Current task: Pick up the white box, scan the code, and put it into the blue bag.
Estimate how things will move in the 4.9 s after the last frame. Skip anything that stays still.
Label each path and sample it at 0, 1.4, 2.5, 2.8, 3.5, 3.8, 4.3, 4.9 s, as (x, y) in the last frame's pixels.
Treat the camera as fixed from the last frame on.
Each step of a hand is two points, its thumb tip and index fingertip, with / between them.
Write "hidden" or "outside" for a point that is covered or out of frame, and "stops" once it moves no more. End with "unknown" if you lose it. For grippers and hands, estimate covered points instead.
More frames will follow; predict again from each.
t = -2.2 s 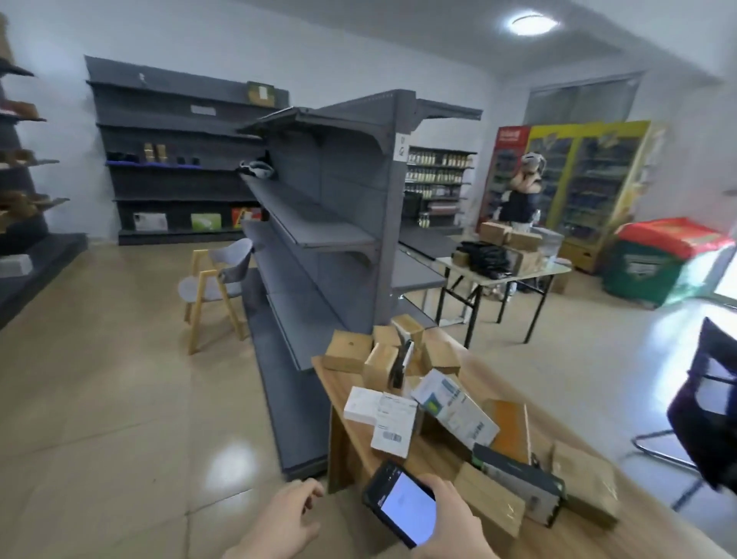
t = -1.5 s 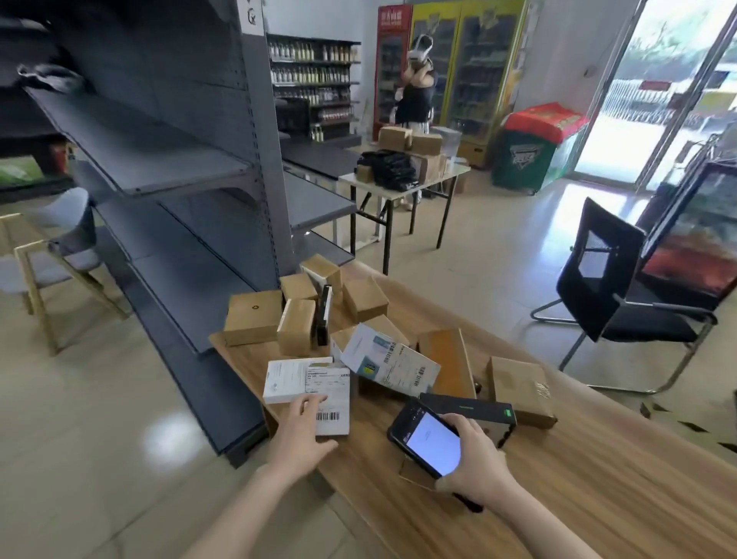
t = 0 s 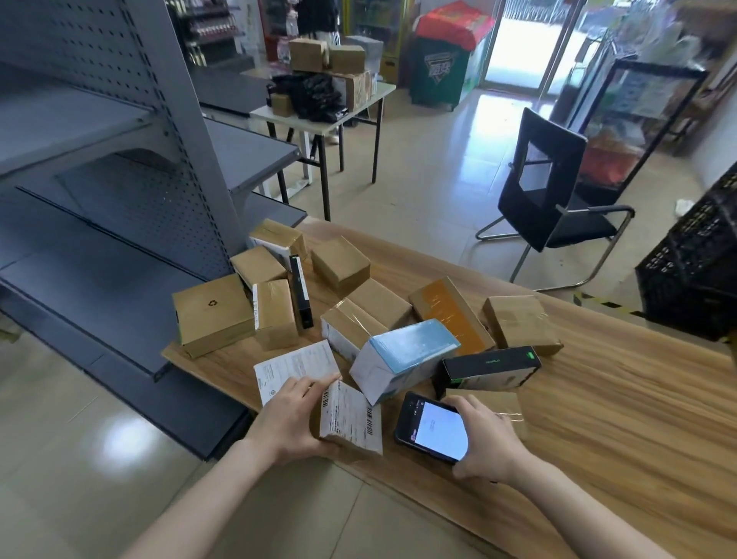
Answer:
black handheld barcode scanner: (439, 431) (500, 478) (479, 454) (515, 434) outside hidden hidden hidden
small box with white barcode label top: (350, 418) (406, 457) (352, 428) (374, 380) outside outside hidden hidden
left hand: (343, 444)/(338, 370) (383, 485)/(390, 407) (334, 457)/(342, 370) (355, 416)/(346, 334) outside outside unknown
right hand: (445, 463)/(443, 391) (519, 508)/(500, 431) (491, 488)/(479, 408) (508, 474)/(521, 397) outside unknown

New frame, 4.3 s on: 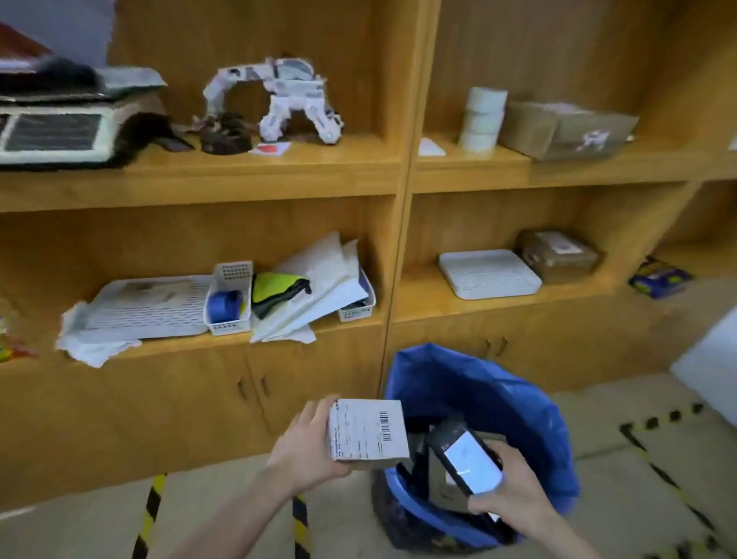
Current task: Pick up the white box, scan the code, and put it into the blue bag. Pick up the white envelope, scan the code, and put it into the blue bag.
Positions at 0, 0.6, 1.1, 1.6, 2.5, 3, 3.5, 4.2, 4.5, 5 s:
black handheld barcode scanner: (471, 468) (529, 435) (506, 460) (487, 462) outside hidden hidden hidden hidden hidden
small box with white barcode label top: (367, 431) (442, 399) (463, 434) (468, 449) stops
left hand: (354, 465)/(339, 392) (440, 415)/(425, 371) (458, 441)/(454, 410) (455, 450)/(460, 414) (534, 475)/(539, 481) outside unknown
right hand: (474, 516)/(470, 454) (518, 448)/(534, 435) (488, 459)/(517, 467) (469, 457)/(500, 470) outside unknown

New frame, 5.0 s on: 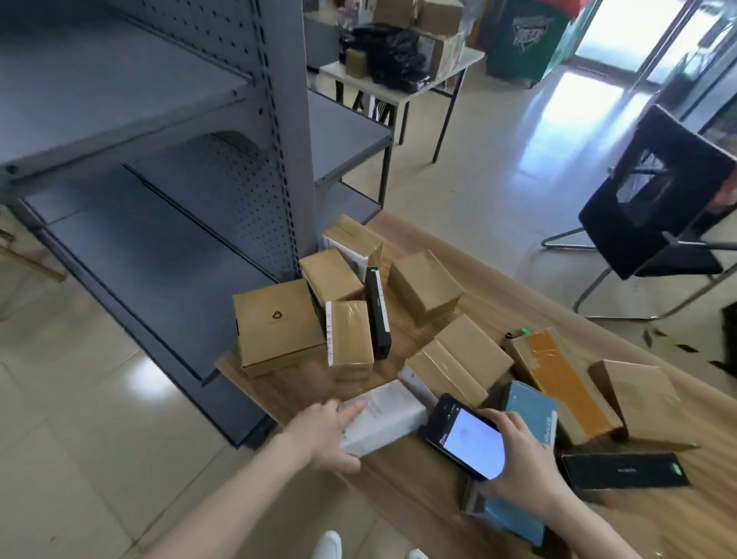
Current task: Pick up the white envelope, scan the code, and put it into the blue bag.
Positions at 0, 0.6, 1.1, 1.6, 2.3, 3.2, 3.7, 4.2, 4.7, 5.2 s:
black handheld barcode scanner: (471, 441) (454, 456) (434, 471) (427, 479) outside hidden hidden hidden hidden outside
flat white envelope package: (379, 418) (372, 447) (363, 441) (358, 449) (398, 479) hidden hidden hidden outside outside
left hand: (358, 457)/(365, 393) (349, 435)/(356, 400) (338, 479)/(332, 403) (328, 471)/(336, 399) outside/(368, 470) unknown
right hand: (462, 476)/(478, 405) (449, 493)/(465, 414) (439, 507)/(435, 423) (434, 513)/(430, 431) outside unknown

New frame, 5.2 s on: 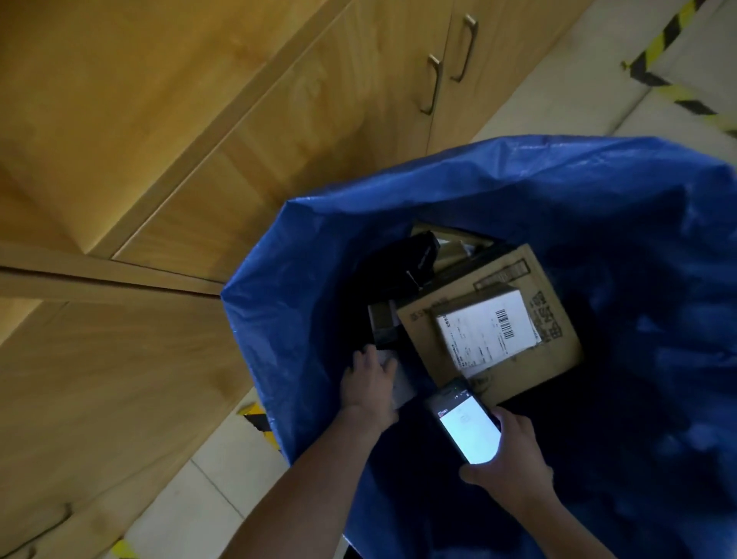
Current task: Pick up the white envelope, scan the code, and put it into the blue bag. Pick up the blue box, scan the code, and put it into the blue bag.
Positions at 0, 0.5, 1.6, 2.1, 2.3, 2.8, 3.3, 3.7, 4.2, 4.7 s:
black handheld barcode scanner: (469, 428) (499, 457) hidden hidden hidden hidden hidden hidden hidden hidden
right hand: (457, 468)/(492, 407) (484, 512)/(529, 423) unknown

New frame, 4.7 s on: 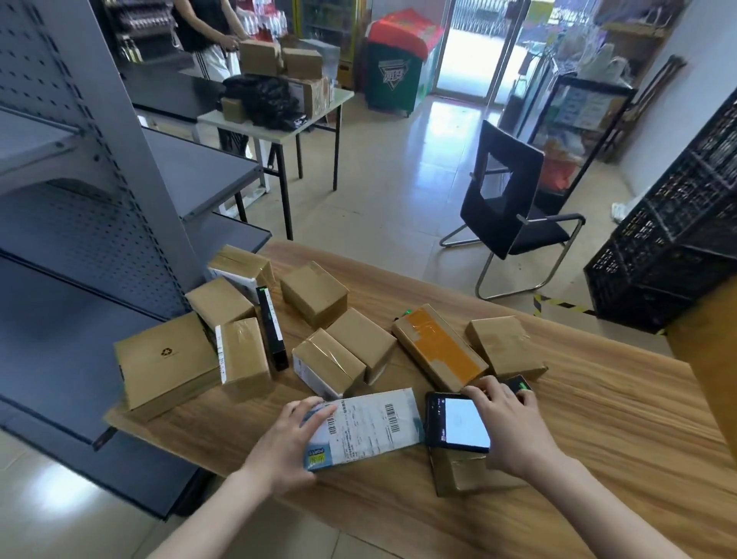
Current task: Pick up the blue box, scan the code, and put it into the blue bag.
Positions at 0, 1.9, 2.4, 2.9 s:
light blue box with shipping label: (363, 429) outside hidden hidden
left hand: (322, 466)/(336, 401) outside unknown

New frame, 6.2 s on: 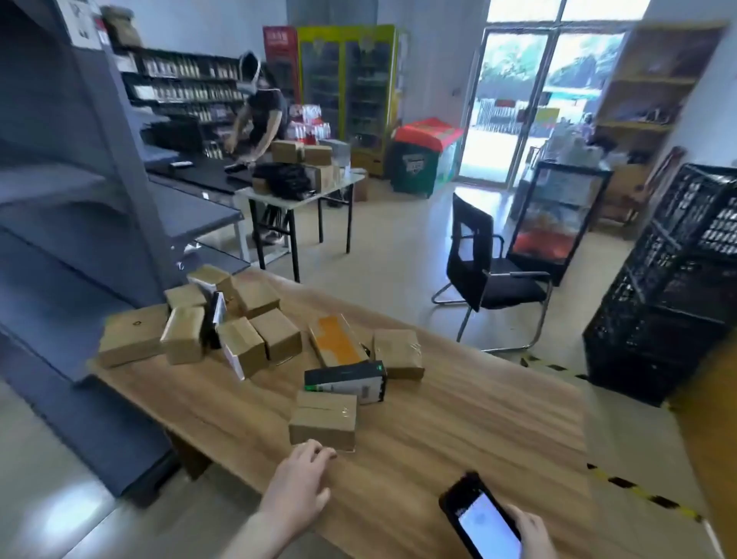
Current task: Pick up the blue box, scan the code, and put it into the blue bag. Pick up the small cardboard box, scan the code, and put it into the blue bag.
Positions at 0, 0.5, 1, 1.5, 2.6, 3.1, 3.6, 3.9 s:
black handheld barcode scanner: hidden (409, 459) (403, 444) (397, 442) (407, 439) (416, 445) outside outside
small taped brown cardboard box: (324, 420) (330, 409) (321, 429) (325, 431) (332, 427) (337, 429) (447, 480) outside

